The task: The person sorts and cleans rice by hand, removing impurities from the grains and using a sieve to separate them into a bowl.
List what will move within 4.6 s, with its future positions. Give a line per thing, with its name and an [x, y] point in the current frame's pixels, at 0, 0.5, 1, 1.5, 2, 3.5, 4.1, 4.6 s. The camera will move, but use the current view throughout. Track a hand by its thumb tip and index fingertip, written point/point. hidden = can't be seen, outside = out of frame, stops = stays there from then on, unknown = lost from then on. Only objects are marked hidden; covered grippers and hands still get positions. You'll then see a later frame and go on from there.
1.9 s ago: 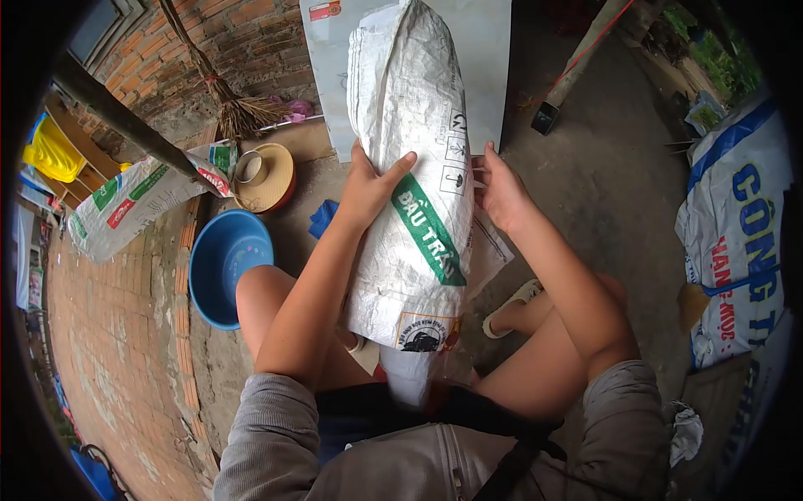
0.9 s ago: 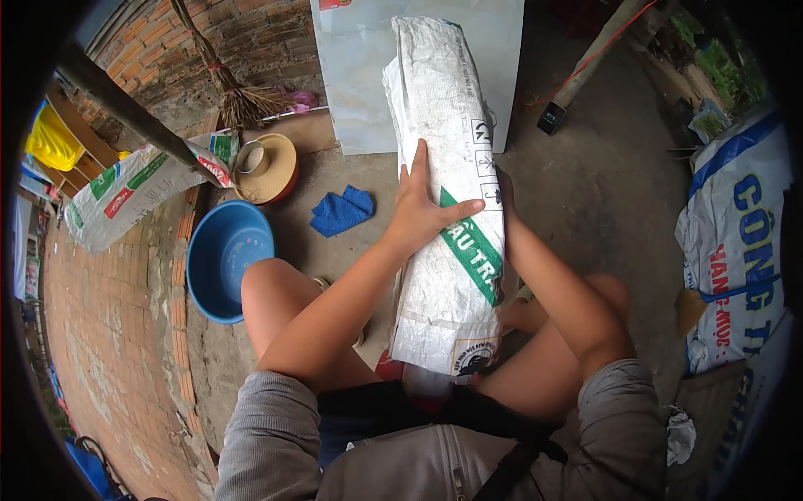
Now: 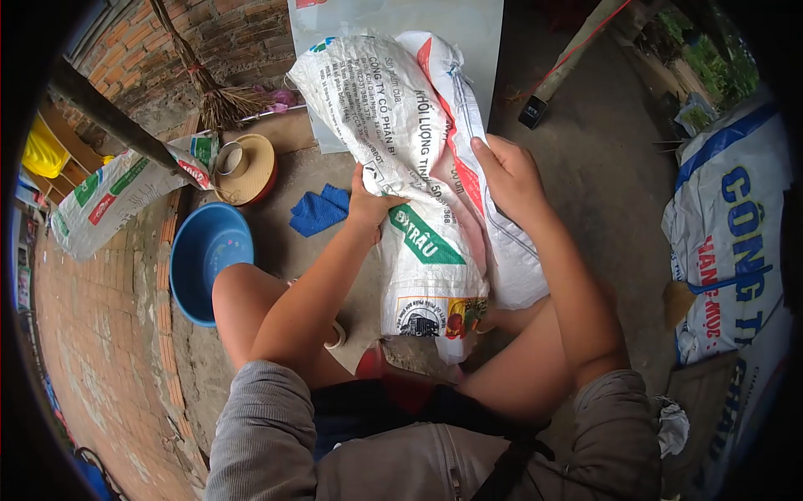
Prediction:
bundle of white printed woven sacks: [433, 188] [414, 161] [412, 181] [388, 166] [374, 155] [308, 190] [118, 257] [127, 222]
left hand: [409, 199]/[368, 164] [406, 172]/[355, 122] [429, 203]/[383, 112] [384, 158]/[342, 135] [356, 134]/[317, 99] [296, 189]/[271, 172] [102, 245]/[86, 258] [114, 212]/[98, 217]
right hand: [472, 144]/[481, 160] [405, 191]/[437, 145] [372, 239]/[420, 188] [361, 245]/[396, 165] [392, 167]/[422, 108] [357, 193]/[366, 151] [336, 191]/[343, 184] [304, 278]/[306, 272]

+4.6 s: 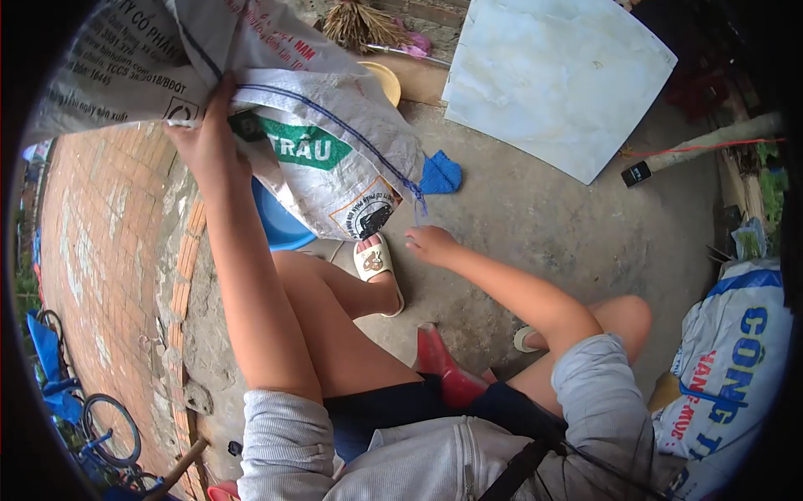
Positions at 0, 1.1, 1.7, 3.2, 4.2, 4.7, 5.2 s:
bundle of white printed woven sacks: [245, 100] [324, 65] [370, 77] [559, 148] [575, 164] [567, 178] [573, 181]
pink plastic string: hidden hidden [462, 180] [655, 151] [596, 189] [591, 190] [600, 184]
left hand: [235, 77]/[193, 75] [306, 53]/[251, 46] [372, 52]/[342, 34] [541, 137]/[565, 132] [565, 180]/[560, 157] [566, 178]/[549, 167] [578, 184]/[561, 171]
right hand: [410, 246]/[411, 240] [374, 239]/[376, 237] [462, 176]/[463, 177] [683, 198]/[677, 184] [627, 209]/[624, 207] [623, 212]/[615, 203] [627, 217]/[618, 204]

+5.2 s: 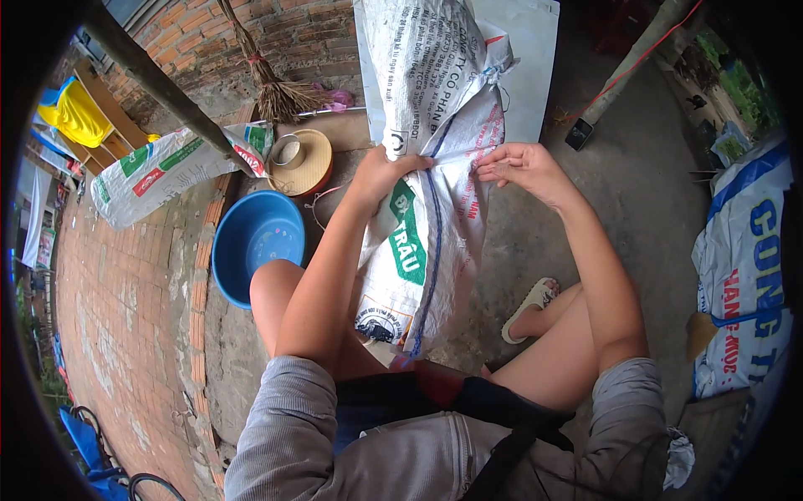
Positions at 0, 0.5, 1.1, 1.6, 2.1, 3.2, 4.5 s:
bundle of white printed woven sacks: [437, 165] [434, 166] [449, 165] [467, 196] [440, 196] [416, 201] [416, 201]
pink plastic string: [454, 155] [459, 155] [475, 164] [503, 192] [301, 218] [362, 185] [289, 190]
left hand: [427, 165]/[420, 162] [422, 165]/[420, 164] [435, 182]/[423, 159] [460, 219]/[443, 192] [415, 230]/[397, 186] [341, 186]/[324, 207] [343, 172]/[367, 146]
right hand: [494, 171]/[483, 164] [508, 141]/[502, 146] [531, 110]/[524, 124] [546, 138]/[543, 149] [498, 116]/[496, 126] [507, 124]/[500, 155] [416, 139]/[400, 146]

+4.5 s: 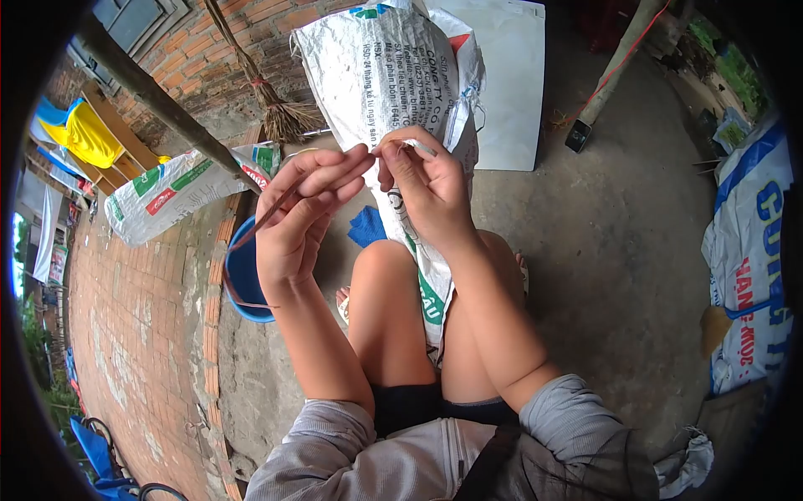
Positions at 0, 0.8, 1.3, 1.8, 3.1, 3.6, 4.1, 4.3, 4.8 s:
pink plastic string: [282, 200] [417, 251] [380, 125] [386, 133] [388, 175] [405, 202] [407, 205] [413, 204] [409, 198]
left hand: [328, 183]/[349, 159] [391, 193]/[408, 172] [380, 167]/[388, 146] [355, 153]/[356, 132] [360, 162]/[352, 142] [342, 157]/[339, 152] [383, 202]/[379, 214] [401, 213]/[392, 226] [383, 190]/[383, 202]
right hand: [391, 149]/[379, 157] [379, 166]/[376, 147] [376, 167]/[400, 135] [412, 172]/[433, 170] [399, 167]/[412, 189] [423, 183]/[431, 203] [422, 191]/[416, 205] [427, 193]/[425, 206] [447, 193]/[455, 216]

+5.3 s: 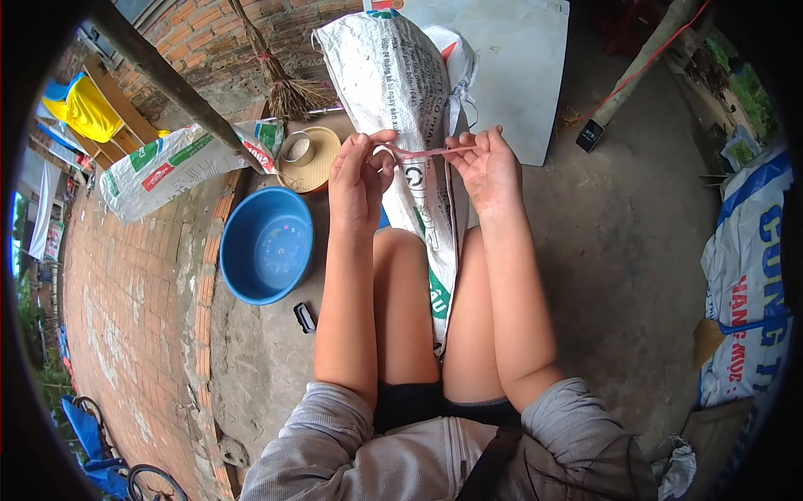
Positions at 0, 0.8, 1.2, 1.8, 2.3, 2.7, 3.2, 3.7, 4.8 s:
bundle of white printed woven sacks: [427, 194] [410, 189] [371, 201] [436, 204] [443, 190] [492, 137] [506, 194] [455, 180] [375, 194]
pink plastic string: [424, 153] [427, 184] [397, 186] [432, 215] [454, 219] [493, 170] [491, 204] [462, 182] [422, 136]
left hand: [365, 137]/[376, 147] [279, 203]/[290, 208] [244, 166]/[261, 177] [327, 146]/[334, 151] [338, 158]/[343, 163] [357, 102]/[362, 119] [439, 140]/[441, 143] [471, 171]/[477, 171] [411, 131]/[417, 128]
right hand: [495, 124]/[483, 147] [585, 171]/[569, 186] [490, 134]/[492, 149] [481, 232]/[503, 239] [516, 238]/[536, 245] [552, 165]/[565, 195] [536, 147]/[529, 181] [498, 143]/[483, 168] [410, 179]/[403, 168]

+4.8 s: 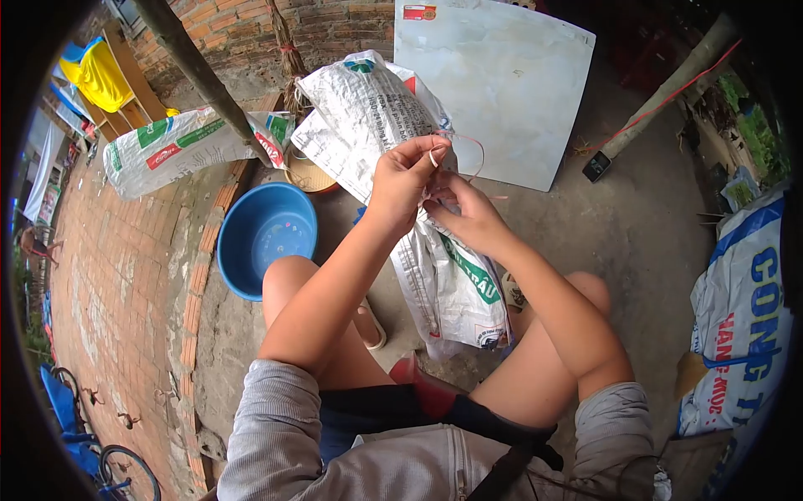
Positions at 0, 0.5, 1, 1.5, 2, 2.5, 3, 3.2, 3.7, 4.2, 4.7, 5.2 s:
bundle of white printed woven sacks: [420, 215] [415, 216] [412, 216] [413, 221] [413, 223] [424, 230] [442, 241] [452, 243] [482, 248] [474, 245] [445, 243] [411, 243]
pink plastic string: [452, 157] [436, 160] [416, 211] [415, 217] [415, 211] [439, 218] [476, 211] [487, 219] [515, 233] [489, 233] [438, 240] [375, 254]
left hand: [442, 150]/[448, 147] [423, 156]/[423, 151] [416, 177]/[407, 172] [416, 178]/[412, 190] [427, 173]/[428, 192] [447, 190]/[436, 199] [466, 210]/[462, 204] [478, 220]/[477, 212] [513, 238]/[512, 228] [488, 229]/[474, 228] [428, 235]/[425, 232] [370, 224]/[367, 223]
right hand: [434, 196]/[426, 184] [430, 190]/[416, 188] [429, 194]/[425, 192] [428, 190]/[427, 191] [419, 204]/[426, 169] [467, 169]/[431, 174] [503, 184]/[462, 187] [519, 195]/[476, 199] [552, 217]/[514, 221] [518, 218]/[493, 225] [474, 224]/[472, 231] [467, 229]/[464, 242]

